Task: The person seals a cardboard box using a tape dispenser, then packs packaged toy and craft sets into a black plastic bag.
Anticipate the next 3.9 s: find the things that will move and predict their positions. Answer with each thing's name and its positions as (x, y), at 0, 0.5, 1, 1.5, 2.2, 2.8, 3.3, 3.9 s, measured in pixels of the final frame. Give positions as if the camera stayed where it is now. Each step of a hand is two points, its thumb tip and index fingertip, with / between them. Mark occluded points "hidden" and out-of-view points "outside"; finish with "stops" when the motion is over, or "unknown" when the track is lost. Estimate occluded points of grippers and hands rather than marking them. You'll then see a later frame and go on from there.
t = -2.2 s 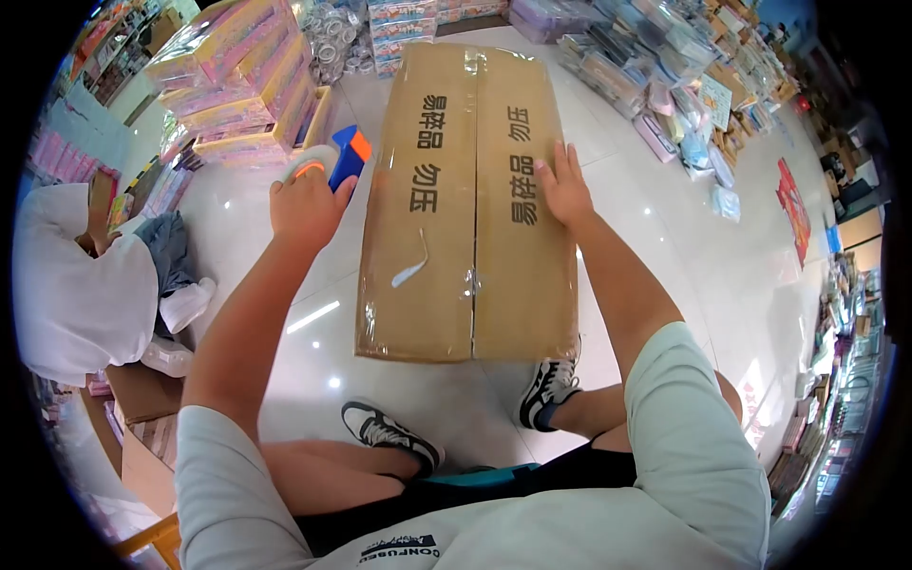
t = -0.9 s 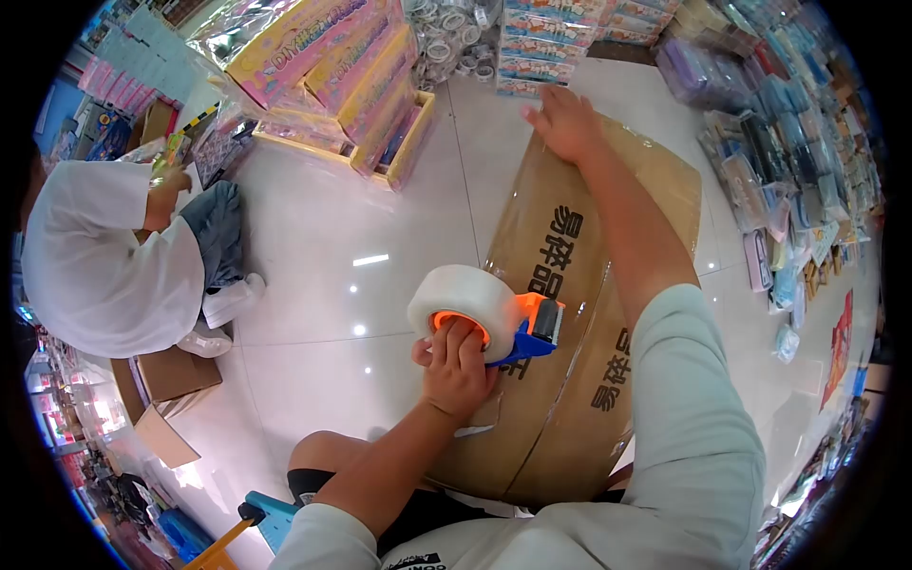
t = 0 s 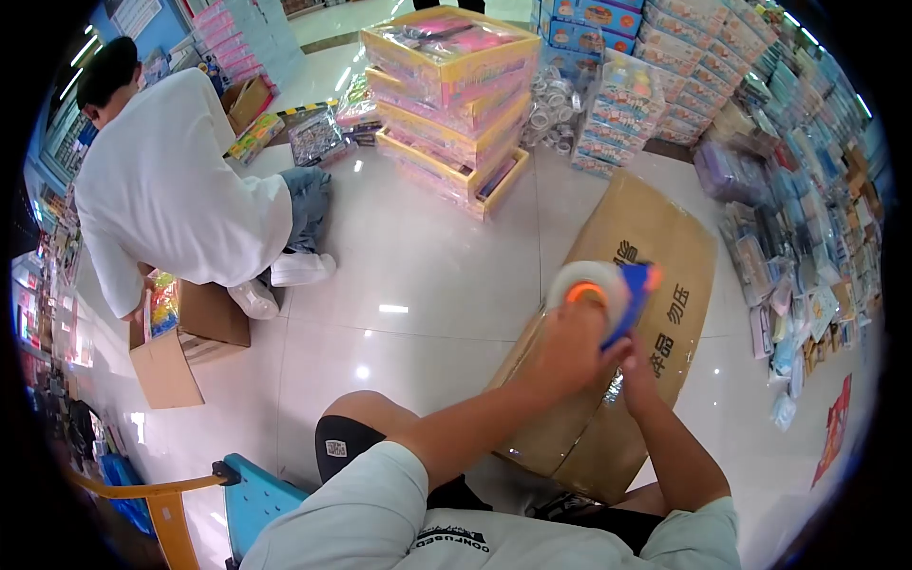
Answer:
blue and orange tape dispenser: (601, 301) (662, 357) stops
left hand: (620, 343)/(603, 314) (562, 466)/(583, 410) unknown
right hand: (618, 358)/(613, 330) (678, 374)/(689, 360) (823, 377)/(800, 378) (637, 209)/(634, 245) outside/(524, 11) (543, 2)/(545, 11) (500, 61)/(517, 90) (503, 36)/(509, 52)

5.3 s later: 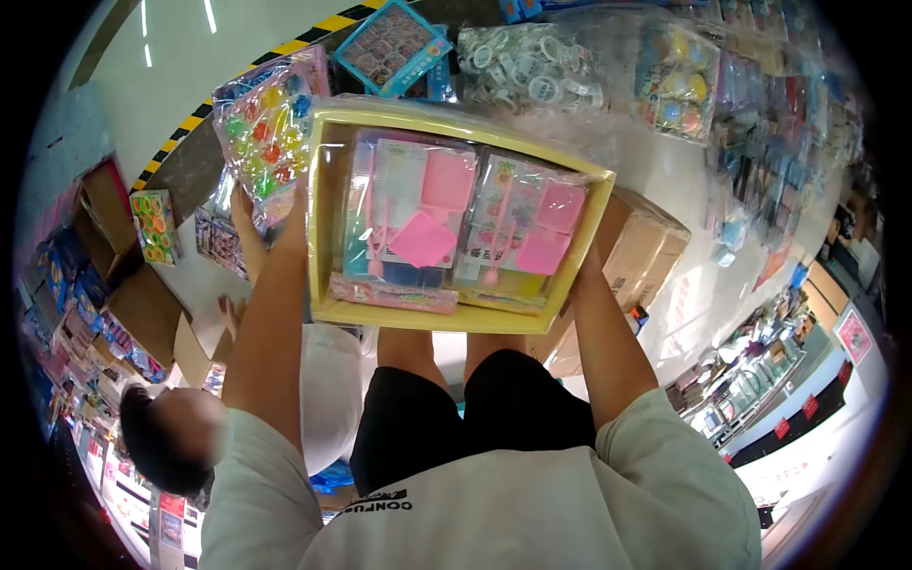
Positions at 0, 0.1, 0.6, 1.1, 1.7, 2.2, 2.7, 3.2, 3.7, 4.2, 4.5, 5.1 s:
yellow boxed craft sets with pink pieces: (456, 224) (458, 222) (456, 241) (478, 469) (424, 539) (398, 555) (364, 549) (346, 551) (329, 555) (302, 531) (302, 526) (305, 522)
left hand: (300, 173)/(313, 169) (300, 192)/(309, 185) (336, 245)/(329, 204) (425, 544)/(359, 480) (433, 550)/(417, 531) (420, 565)/(417, 551) (381, 559)/(381, 547) (354, 558)/(356, 546) (343, 568)/(345, 558) (299, 537)/(302, 526) (294, 531)/(297, 518) (296, 525)/(300, 513)
right hand: (590, 200)/(545, 185) (598, 220)/(551, 204) (584, 232)/(554, 220) (639, 417)/(614, 371) (406, 549)/(407, 532) (361, 561)/(368, 550) (335, 554)/(342, 544) (323, 559)/(325, 547) (305, 557)/(305, 545) (292, 538)/(295, 527) (296, 533)/(299, 524) (298, 529)/(301, 518)

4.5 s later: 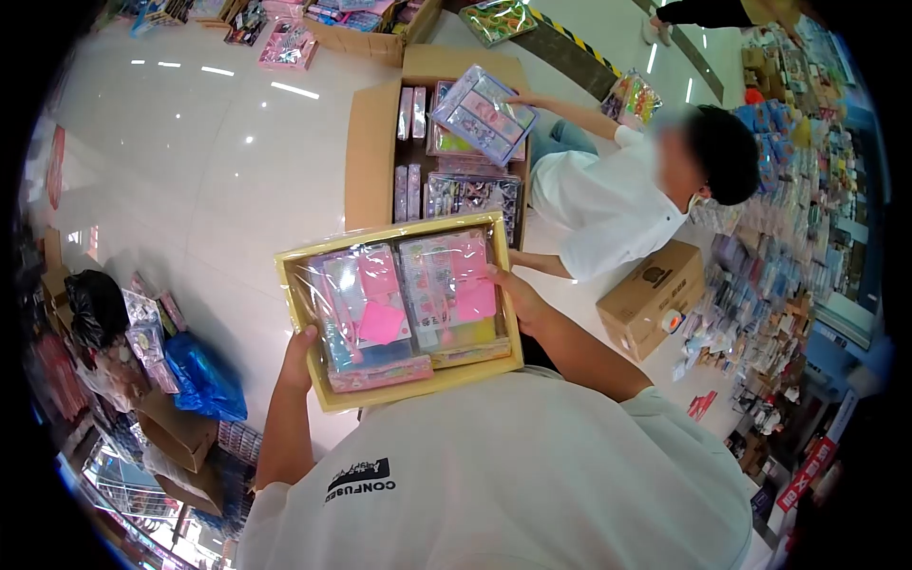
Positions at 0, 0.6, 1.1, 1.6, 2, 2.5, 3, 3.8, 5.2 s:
yellow boxed craft sets with pink pieces: (400, 308) (429, 299) (435, 300) (438, 304) (433, 316) (430, 320) (375, 319) (575, 405) (742, 225)
left hand: (310, 328)/(325, 317) (342, 316)/(355, 306) (350, 314)/(362, 302) (347, 328)/(361, 314) (347, 337)/(358, 322) (344, 342)/(357, 325) (266, 350)/(282, 338) (459, 537)/(418, 494) (750, 199)/(738, 185)
right hand: (488, 266)/(467, 271) (516, 255)/(494, 261) (524, 261)/(502, 263) (523, 276)/(504, 280) (520, 279)/(498, 281) (516, 281)/(493, 285) (458, 295)/(459, 259) (723, 361)/(673, 297) (765, 245)/(756, 235)

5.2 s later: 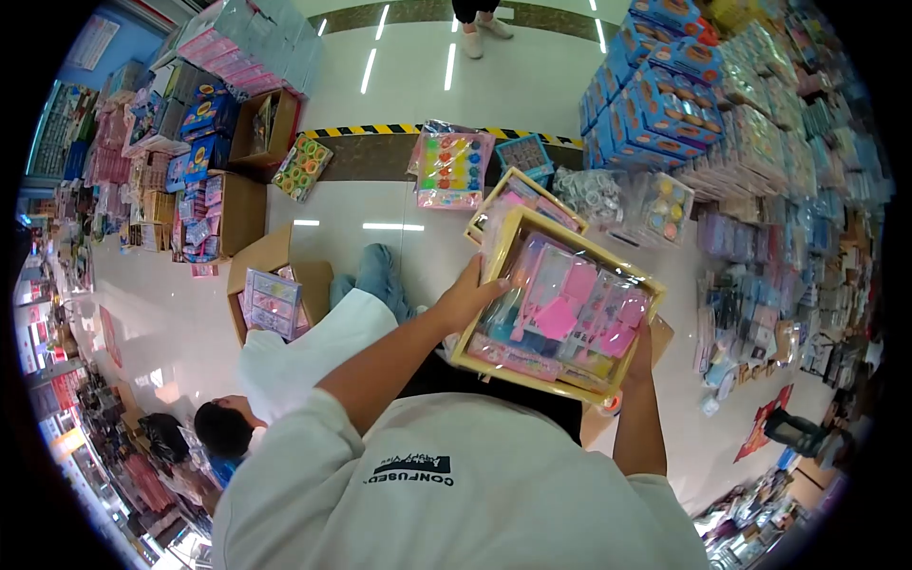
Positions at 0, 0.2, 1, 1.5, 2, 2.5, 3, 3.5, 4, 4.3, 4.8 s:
yellow boxed craft sets with pink pieces: (561, 308) (558, 262) (546, 202) stops
pink packs of colorful toy balls: (453, 167) (453, 167) (453, 167) (453, 167) (453, 164) (444, 147) (438, 158) (409, 130) (339, 170) (292, 229) (254, 286)
left hand: (502, 283)/(495, 256) (520, 221)/(514, 201) (396, 152)/(399, 153) (367, 79)/(370, 78) (445, 143)/(448, 140) (419, 139)/(409, 145) (417, 134)/(415, 143) (422, 75)/(421, 90) (372, 135)/(378, 139) (300, 205)/(322, 218) (263, 268)/(273, 299)
right hand: (647, 312)/(623, 300) (634, 268)/(614, 261) (481, 218)/(502, 218) (441, 165)/(442, 172) (453, 189)/(451, 218) (458, 160)/(481, 163) (453, 163)/(473, 171) (419, 153)/(422, 173) (313, 202)/(327, 216) (250, 244)/(270, 260) (226, 278)/(233, 296)

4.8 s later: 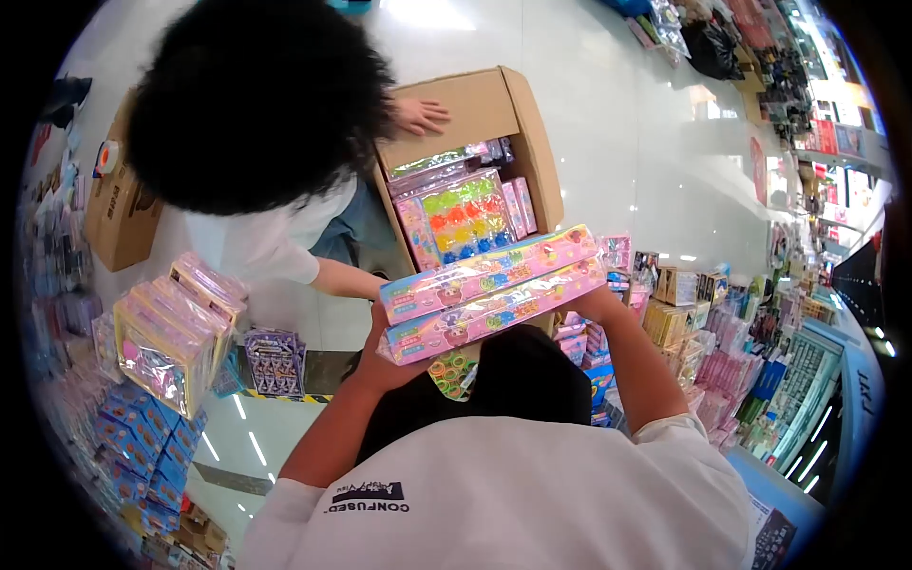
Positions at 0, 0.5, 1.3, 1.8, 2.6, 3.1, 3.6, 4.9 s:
pink packs of colorful toy balls: (492, 295) (475, 233) (514, 264) (538, 303) (411, 397) (290, 382) (268, 385) (268, 385)
left hand: (442, 355)/(420, 298) (440, 219)/(417, 190) (492, 259)/(482, 238) (526, 265)/(512, 236) (355, 451)/(348, 443) (270, 463)/(273, 459) (442, 469)/(437, 466) (467, 536)/(466, 532)
right hand: (551, 313)/(547, 272) (528, 216)/(529, 194) (582, 264)/(585, 239) (643, 268)/(623, 253) (393, 383)/(390, 353) (255, 401)/(252, 375) (366, 373)/(366, 349) (315, 534)/(308, 524)

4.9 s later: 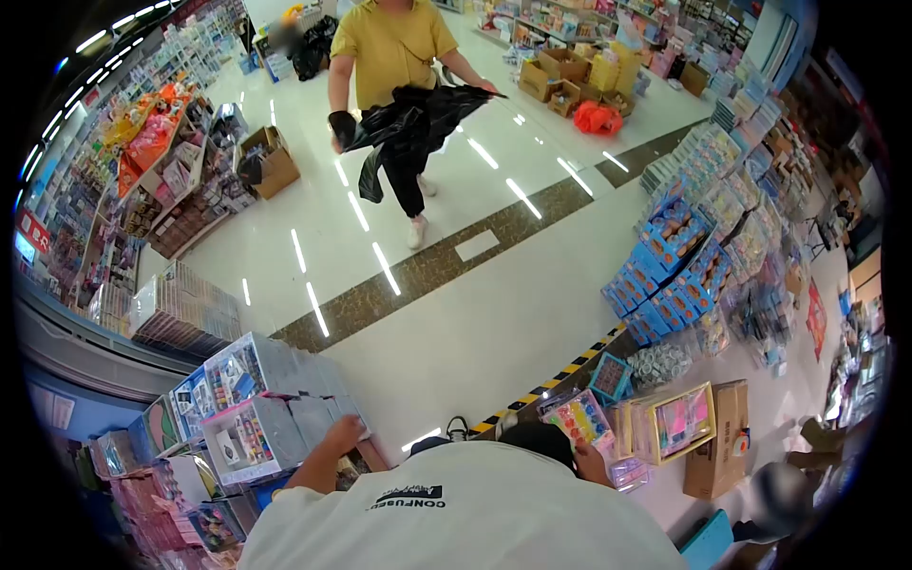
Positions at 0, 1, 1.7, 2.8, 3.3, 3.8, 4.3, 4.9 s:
black plastic bag: (413, 121) (526, 268) (529, 262) (490, 306) (503, 351) (490, 367) (563, 350) (666, 271)
left hand: (361, 429)/(357, 422) (442, 256)/(438, 254) (478, 260)/(505, 252) (458, 222)/(480, 210) (424, 231)/(435, 229) (433, 281)/(431, 287) (478, 292)/(485, 292) (537, 149)/(540, 117)
right hand: (573, 453)/(575, 449) (522, 310)/(529, 308) (542, 267)/(591, 255) (519, 403)/(539, 388) (537, 486)/(538, 488) (543, 443)/(526, 447) (548, 448)/(549, 451) (707, 476)/(736, 477)

